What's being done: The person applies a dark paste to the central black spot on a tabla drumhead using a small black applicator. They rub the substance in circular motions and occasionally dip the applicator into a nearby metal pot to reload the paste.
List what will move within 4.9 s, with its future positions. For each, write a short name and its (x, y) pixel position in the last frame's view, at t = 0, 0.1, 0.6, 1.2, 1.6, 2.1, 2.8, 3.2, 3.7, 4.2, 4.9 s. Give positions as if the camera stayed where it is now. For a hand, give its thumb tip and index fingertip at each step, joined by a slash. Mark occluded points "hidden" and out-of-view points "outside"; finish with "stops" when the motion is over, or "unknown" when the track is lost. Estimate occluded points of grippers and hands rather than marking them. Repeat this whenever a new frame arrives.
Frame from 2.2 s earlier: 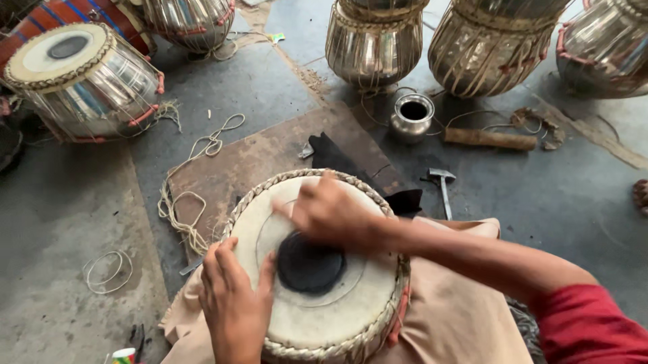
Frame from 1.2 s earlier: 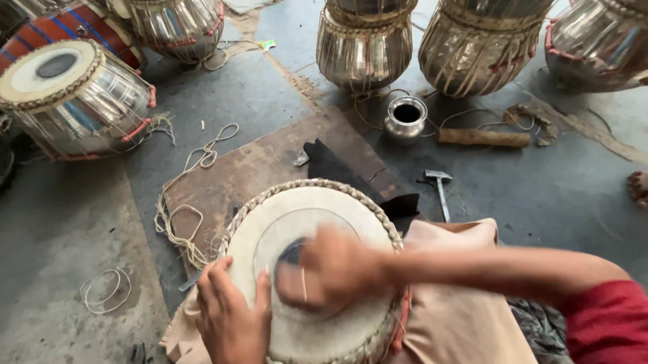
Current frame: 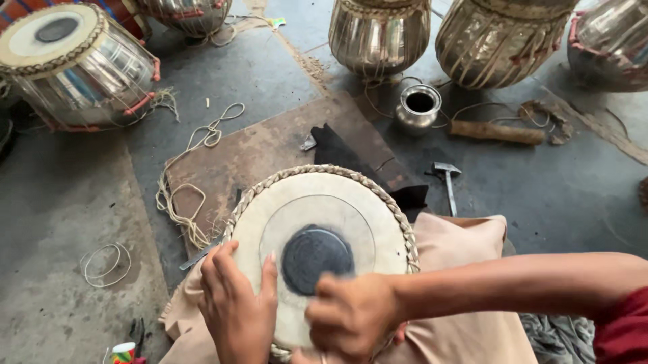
tabla drum with cream head, black spot and braided rim: (321, 261) (320, 261) (325, 261) (327, 259) (333, 256) (336, 255) (327, 257) (325, 250) (325, 251) (324, 248) (327, 255)
left hand: (270, 260)/(230, 245) (271, 258)/(232, 244) (272, 260)/(238, 239) (272, 263)/(234, 242) (271, 260)/(240, 239) (269, 262)/(246, 242) (345, 269)/(290, 243) (316, 233)/(316, 222) (314, 202)/(315, 208) (288, 181)/(287, 181) (311, 203)/(309, 197)
right hand: (331, 303)/(317, 288) (318, 269)/(305, 256) (293, 228)/(289, 211) (311, 317)/(301, 312) (304, 280)/(291, 275) (292, 227)/(282, 216) (335, 230)/(326, 210) (394, 186)/(367, 158) (381, 184)/(363, 155) (379, 180)/(371, 151) (389, 189)/(380, 165)

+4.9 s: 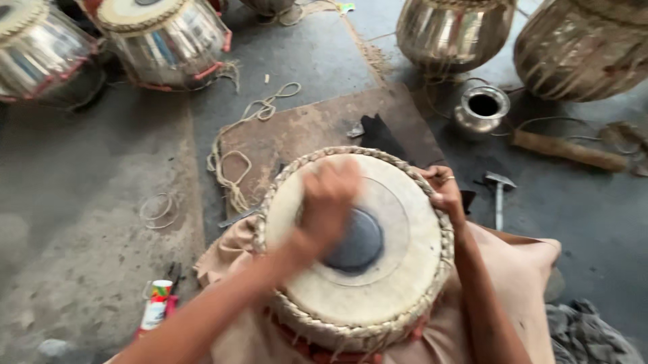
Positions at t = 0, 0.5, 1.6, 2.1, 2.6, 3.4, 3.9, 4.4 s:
left hand: (348, 188)/(348, 183) (311, 160)/(311, 163) (327, 187)/(327, 166) (320, 185)/(314, 184) (357, 223)/(356, 220) (324, 190)/(322, 171) (298, 164)/(292, 143) (355, 214)/(355, 196)
right hand: (430, 191)/(425, 165) (431, 194)/(426, 172) (431, 200)/(428, 181) (433, 204)/(429, 185) (435, 210)/(434, 188) (438, 210)/(434, 190) (432, 213)/(430, 194) (438, 216)/(431, 195)

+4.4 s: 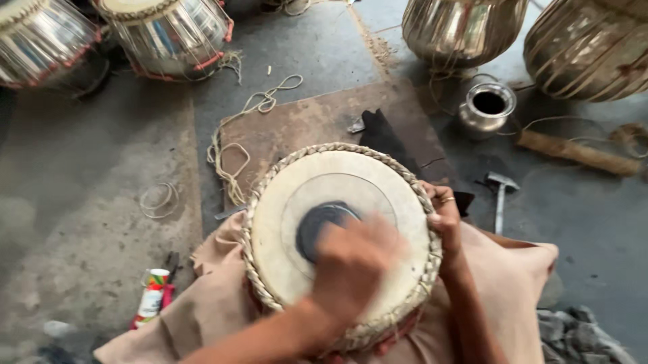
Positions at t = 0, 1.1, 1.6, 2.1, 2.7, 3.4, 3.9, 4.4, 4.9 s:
left hand: (350, 211)/(351, 193) (380, 216)/(375, 215) (388, 243)/(383, 242) (365, 200)/(358, 203) (318, 169)/(315, 166) (309, 194)/(297, 201) (301, 171)/(282, 176) (330, 180)/(321, 180) (325, 205)/(321, 200)
right hand: (435, 216)/(430, 194) (430, 200)/(409, 193) (421, 193)/(411, 192) (423, 188)/(416, 201) (419, 184)/(419, 203) (420, 186)/(417, 204) (424, 184)/(419, 200) (427, 182)/(427, 199) (431, 185)/(426, 203)

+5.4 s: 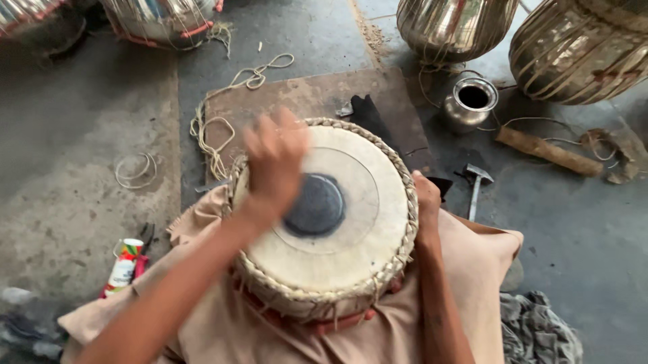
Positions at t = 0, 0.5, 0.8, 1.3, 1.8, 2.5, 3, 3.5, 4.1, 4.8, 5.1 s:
tabla drum with cream head, black spot and braided rim: (322, 214) (323, 214) (320, 216) (325, 213) (333, 207) (338, 217) (336, 214) (341, 215) (331, 217) (329, 209) (325, 205)
left hand: (305, 161)/(303, 144) (306, 149)/(306, 141) (339, 161)/(343, 150) (323, 120)/(324, 119) (324, 126)/(323, 117) (324, 168)/(331, 167) (295, 145)/(296, 144) (296, 152)/(299, 145) (311, 168)/(309, 144) (291, 156)/(289, 144) (273, 127)/(275, 120)
right hand: (417, 173)/(409, 192) (417, 176)/(409, 194) (418, 175)/(408, 195) (419, 174)/(411, 191) (423, 175)/(417, 192) (434, 187)/(429, 203) (432, 189)/(433, 208) (428, 188)/(423, 205) (427, 187)/(419, 205) (421, 183)/(413, 199) (423, 182)/(416, 199)

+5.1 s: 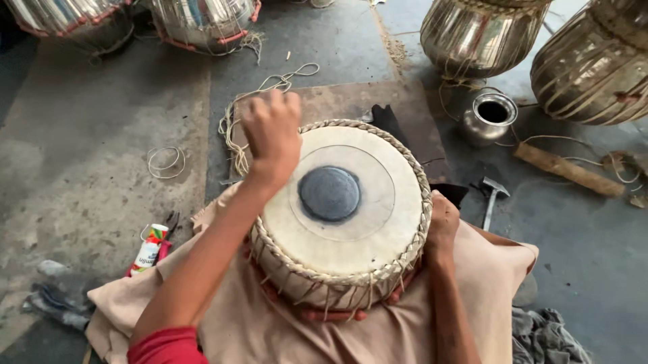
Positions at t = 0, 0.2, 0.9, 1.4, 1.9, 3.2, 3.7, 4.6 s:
tabla drum with cream head, black spot and braided rim: (339, 209) (343, 214) (347, 214) (350, 213) (353, 214) (358, 220) stops
small black applicator stone: hidden hidden hidden hidden (343, 250) (316, 221) (318, 212) (337, 197)
left hand: (296, 129)/(298, 123) (341, 183)/(335, 174) (312, 154)/(312, 149) (310, 165)/(317, 153) (302, 203)/(294, 178) (295, 185)/(288, 162) (296, 185)/(294, 164) (299, 185)/(293, 164)
right hand: (438, 193)/(429, 210) (440, 197)/(427, 211) (441, 198)/(429, 210) (445, 198)/(428, 209) (341, 249)/(356, 202) (315, 202)/(323, 197) (318, 193)/(325, 190) (327, 173)/(329, 165)

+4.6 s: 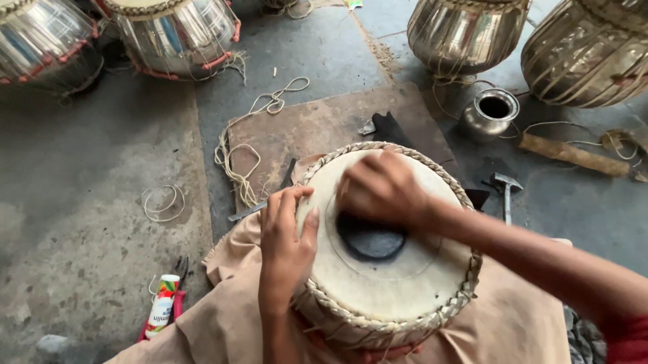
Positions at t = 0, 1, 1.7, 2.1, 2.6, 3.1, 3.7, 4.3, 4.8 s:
left hand: (317, 210)/(308, 189) (331, 221)/(300, 193) (328, 221)/(303, 194) (325, 224)/(302, 196) (331, 231)/(306, 201) (330, 238)/(303, 205) (332, 235)/(306, 208) (333, 234)/(306, 207) (336, 236)/(312, 216)
right hand: (345, 193)/(347, 186) (363, 171)/(382, 181) (373, 188)/(387, 191) (377, 202)/(385, 194) (382, 182)/(387, 175) (377, 249)/(383, 247) (387, 184)/(404, 192) (371, 254)/(381, 249) (376, 251)/(381, 248)

